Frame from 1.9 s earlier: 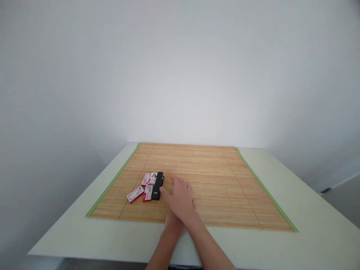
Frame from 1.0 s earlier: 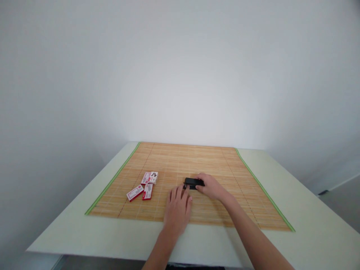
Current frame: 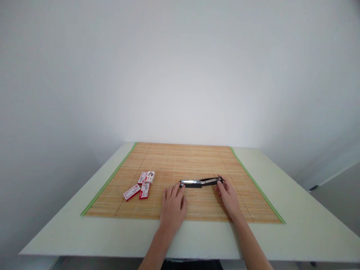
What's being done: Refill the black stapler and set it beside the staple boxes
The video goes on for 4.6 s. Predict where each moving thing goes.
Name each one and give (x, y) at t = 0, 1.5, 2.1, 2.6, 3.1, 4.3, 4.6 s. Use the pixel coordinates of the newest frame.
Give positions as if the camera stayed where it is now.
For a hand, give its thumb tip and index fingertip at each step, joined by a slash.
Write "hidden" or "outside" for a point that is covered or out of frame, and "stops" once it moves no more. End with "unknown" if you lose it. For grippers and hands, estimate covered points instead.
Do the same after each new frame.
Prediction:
red and white staple box: (145, 191) (194, 200) (193, 201) (193, 200) (189, 201) (199, 199) (196, 202)
left hand: (185, 198)/(188, 187) (188, 207)/(191, 197) (187, 209)/(186, 195) (184, 208)/(184, 198) (184, 208)/(185, 198) (183, 208)/(185, 197) (189, 209)/(189, 198)
right hand: (220, 182)/(220, 176) (206, 197)/(202, 203) (199, 207)/(195, 200) (197, 202)/(194, 199) (193, 201)/(192, 201) (211, 204)/(207, 192) (205, 208)/(202, 203)

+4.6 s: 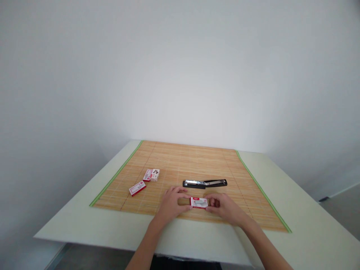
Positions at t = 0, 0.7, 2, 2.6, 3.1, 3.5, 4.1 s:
black stapler: (205, 184) (204, 184) (206, 190) (207, 190) (202, 189) (192, 188) (205, 193)
strip of staples: hidden (199, 200) (194, 189) (194, 189) (194, 189) hidden hidden
left hand: (192, 209)/(192, 199) (190, 189)/(187, 183) (191, 195)/(190, 189) (191, 195)/(189, 189) (191, 194)/(189, 189) (190, 194)/(187, 193) (191, 194)/(191, 184)
right hand: (207, 209)/(205, 204) (199, 204)/(197, 203) (197, 189)/(197, 188) (231, 186)/(233, 186) (209, 182)/(209, 177) (191, 193)/(188, 189) (202, 189)/(208, 191)

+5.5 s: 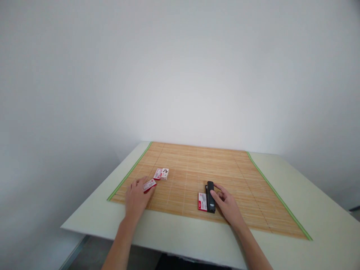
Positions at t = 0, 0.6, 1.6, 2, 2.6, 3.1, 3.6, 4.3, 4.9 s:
red and white staple box: (202, 202) (202, 202) (202, 202) (202, 202) (202, 202) (202, 202) (202, 202) (202, 202) (206, 211)
red and white staple box: (149, 185) (171, 201) (206, 201) (206, 201) (206, 201) (206, 201) (206, 201) (206, 201) (204, 209)
red and white staple box: (157, 174) (157, 174) (157, 174) (158, 175) (199, 199) (204, 200) stops
small white box with picture: (165, 173) (165, 173) (165, 173) (165, 173) (165, 173) (165, 173) (165, 173) (195, 183) (200, 185)
left hand: (153, 185)/(149, 178) (170, 213)/(173, 195) (181, 180)/(181, 171) (156, 182)/(162, 168) (201, 211)/(205, 192) (206, 214)/(208, 189) unknown
right hand: (214, 192)/(213, 185) (213, 192)/(212, 185) (215, 191)/(213, 184) (217, 190)/(214, 184) (213, 193)/(211, 186) (212, 193)/(211, 186) (212, 193)/(211, 185) (212, 193)/(211, 186) (211, 204)/(216, 188)

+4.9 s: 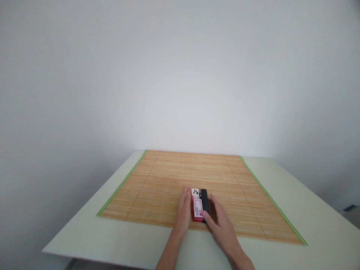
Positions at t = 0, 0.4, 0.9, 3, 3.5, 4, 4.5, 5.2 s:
black stapler: (205, 204) (205, 206) (205, 206) (251, 203) stops
red and white staple box: (197, 221) (201, 222) (202, 222) (245, 213) stops
red and white staple box: (197, 219) (200, 221) (202, 220) (244, 211) stops
red and white staple box: (198, 208) (200, 211) (200, 210) (245, 206) stops
small white box with picture: (195, 194) (197, 195) (197, 195) (236, 192) stops
left hand: (191, 193)/(190, 186) (194, 202)/(192, 193) (196, 203)/(194, 193) (245, 214)/(241, 194) (221, 219)/(221, 203) (240, 219)/(238, 194) (244, 216)/(237, 196) (244, 217)/(238, 197)
right hand: (206, 213)/(210, 195) (202, 223)/(206, 200) (204, 224)/(206, 203) (250, 219)/(250, 207) (250, 219)/(249, 206) (255, 221)/(252, 202) (257, 222)/(252, 202) (260, 225)/(255, 201)

